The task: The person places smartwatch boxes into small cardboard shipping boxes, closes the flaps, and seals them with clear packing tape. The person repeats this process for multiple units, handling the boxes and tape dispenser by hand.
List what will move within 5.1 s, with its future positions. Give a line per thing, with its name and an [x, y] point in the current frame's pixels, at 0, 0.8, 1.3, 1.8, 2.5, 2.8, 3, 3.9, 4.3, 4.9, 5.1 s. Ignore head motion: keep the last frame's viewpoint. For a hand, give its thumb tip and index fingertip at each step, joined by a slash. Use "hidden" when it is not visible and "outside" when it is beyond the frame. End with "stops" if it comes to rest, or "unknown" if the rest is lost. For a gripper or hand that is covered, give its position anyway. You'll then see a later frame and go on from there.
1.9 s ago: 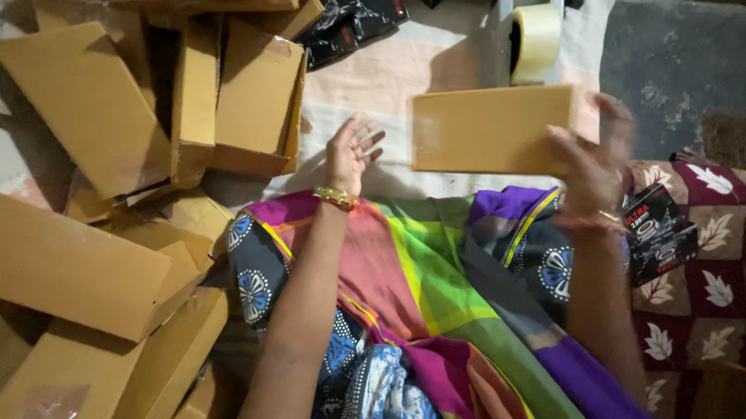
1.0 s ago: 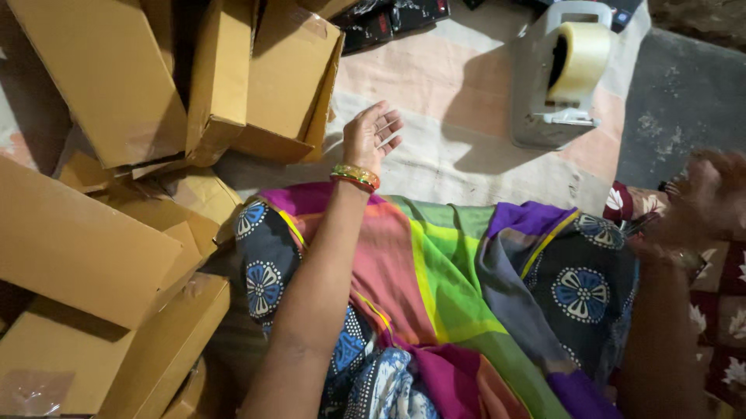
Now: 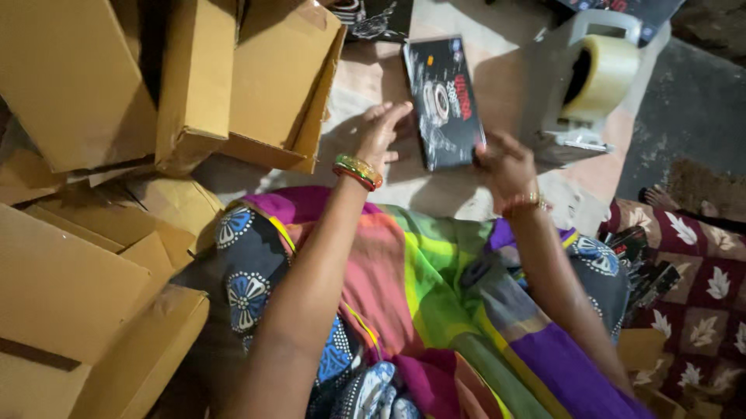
black smartwatch box with printed lid: [444, 102] [459, 118] [458, 117] [453, 119] [502, 104] [501, 103] [502, 105] [500, 104] [475, 100] [427, 113] [420, 119]
white tray holding a smartwatch: hidden hidden hidden [438, 132] [404, 84] [397, 87] [390, 82] [386, 83] [432, 98] [406, 123] [402, 128]
left hand: [405, 111]/[398, 110] [436, 131]/[441, 122] [436, 129]/[439, 122] [423, 127]/[418, 117] [386, 80]/[385, 77] [373, 69]/[373, 69] [367, 68]/[365, 72] [363, 69]/[358, 78] [415, 91]/[409, 95] [388, 91]/[417, 92] [378, 83]/[403, 77]
right hand: [479, 144]/[480, 127] [453, 172]/[472, 128] [455, 171]/[469, 128] [459, 168]/[468, 126] [538, 127]/[507, 113] [543, 125]/[504, 107] [546, 126]/[503, 106] [544, 128]/[497, 111] [481, 156]/[485, 109] [434, 190]/[449, 125] [429, 196]/[440, 131]

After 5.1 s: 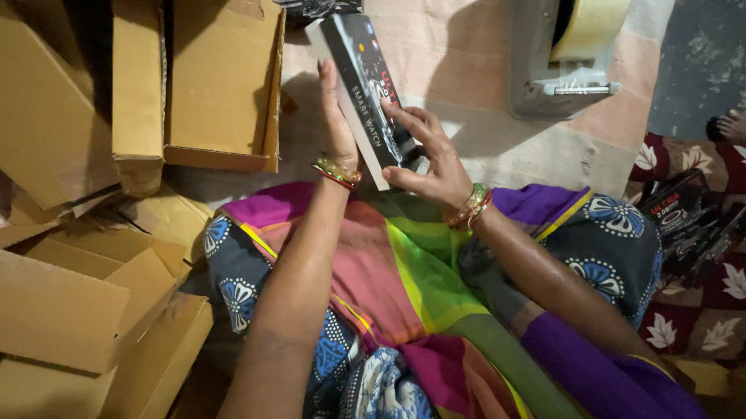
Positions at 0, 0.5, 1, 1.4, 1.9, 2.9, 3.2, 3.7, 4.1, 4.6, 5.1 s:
black smartwatch box with printed lid: [366, 95] [358, 101] [359, 100] [354, 97] [360, 93] [432, 71] [460, 58] [595, 39] [519, 67] [500, 81] [480, 112]
white tray holding a smartwatch: [349, 109] [339, 133] [337, 114] [340, 116] hidden hidden hidden hidden hidden hidden hidden
small brown cardboard box: hidden hidden hidden hidden hidden hidden outside [398, 116] [378, 114] [384, 128] [384, 113]
left hand: [315, 65]/[347, 51] [292, 68]/[320, 40] [306, 67]/[343, 49] [308, 64]/[314, 39] [312, 56]/[320, 40] outside outside [335, 71]/[327, 47] [402, 113]/[398, 104] [429, 158]/[431, 110] [418, 131]/[403, 124]
right hand: [386, 178]/[386, 106] [385, 181]/[381, 108] [369, 194]/[379, 106] [374, 187]/[376, 105] [395, 189]/[374, 117] [475, 109]/[483, 91] [497, 104]/[506, 78] [595, 81]/[614, 55] [591, 81]/[606, 49] [551, 89]/[591, 69] [495, 101]/[540, 66]

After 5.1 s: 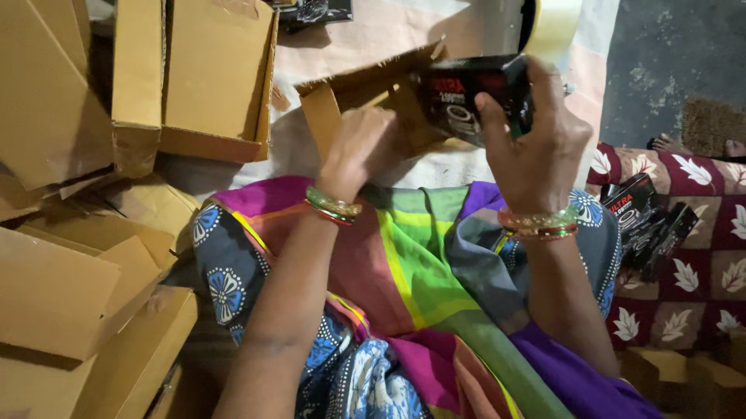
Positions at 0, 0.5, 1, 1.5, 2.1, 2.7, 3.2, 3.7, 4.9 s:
black smartwatch box with printed lid: [472, 99] [384, 106] [379, 109] [366, 116] [375, 104] [375, 104] [375, 104] hidden hidden
small brown cardboard box: [375, 114] [376, 103] [375, 105] [365, 112] [364, 111] [374, 112] [379, 114] [378, 96] [374, 97]
left hand: [407, 132]/[392, 126] [358, 143]/[352, 68] [375, 148]/[362, 84] [366, 118]/[356, 90] [338, 69]/[328, 73] [364, 146]/[342, 88] [353, 107]/[343, 86] [366, 111]/[354, 103] [362, 108]/[349, 104]
right hand: [484, 95]/[523, 63] [422, 80]/[446, 49] [443, 105]/[451, 60] [405, 126]/[421, 110] [412, 128]/[431, 49] [438, 136]/[458, 62] [423, 122]/[462, 56] [444, 86]/[473, 68] [584, 88]/[581, 94]

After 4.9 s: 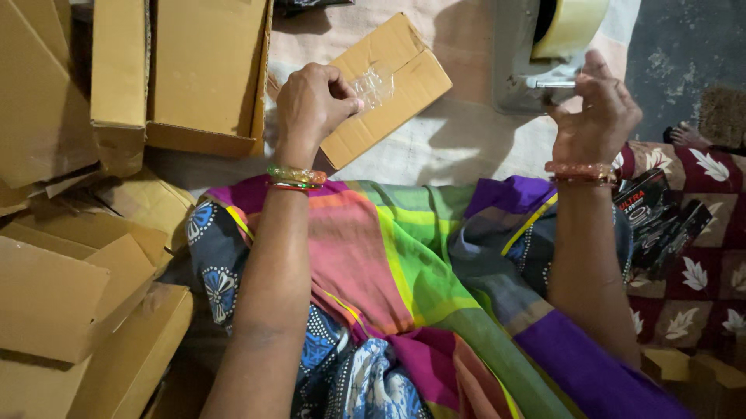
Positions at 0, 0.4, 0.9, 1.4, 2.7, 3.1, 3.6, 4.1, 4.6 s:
small brown cardboard box: [373, 91] [372, 90] [375, 92] [365, 94] [376, 91] [375, 91] [376, 88] [369, 93] [384, 53]
strip of clear packing tape: hidden [557, 93] [458, 95] [360, 97] hidden hidden hidden [374, 94] hidden
left hand: [360, 103]/[347, 98] [358, 102]/[346, 97] [364, 102]/[339, 78] [346, 97]/[336, 73] [334, 82]/[326, 68] [325, 70]/[319, 70] [326, 67]/[319, 87] [346, 115]/[318, 117] [328, 97]/[310, 47]
right hand: [586, 80]/[584, 86] [558, 98]/[564, 107] [584, 114]/[585, 122] [385, 104]/[382, 103] [335, 128]/[355, 73] [327, 129]/[353, 74] [327, 113]/[341, 57] [395, 61]/[434, 17] [496, 24]/[460, 33]

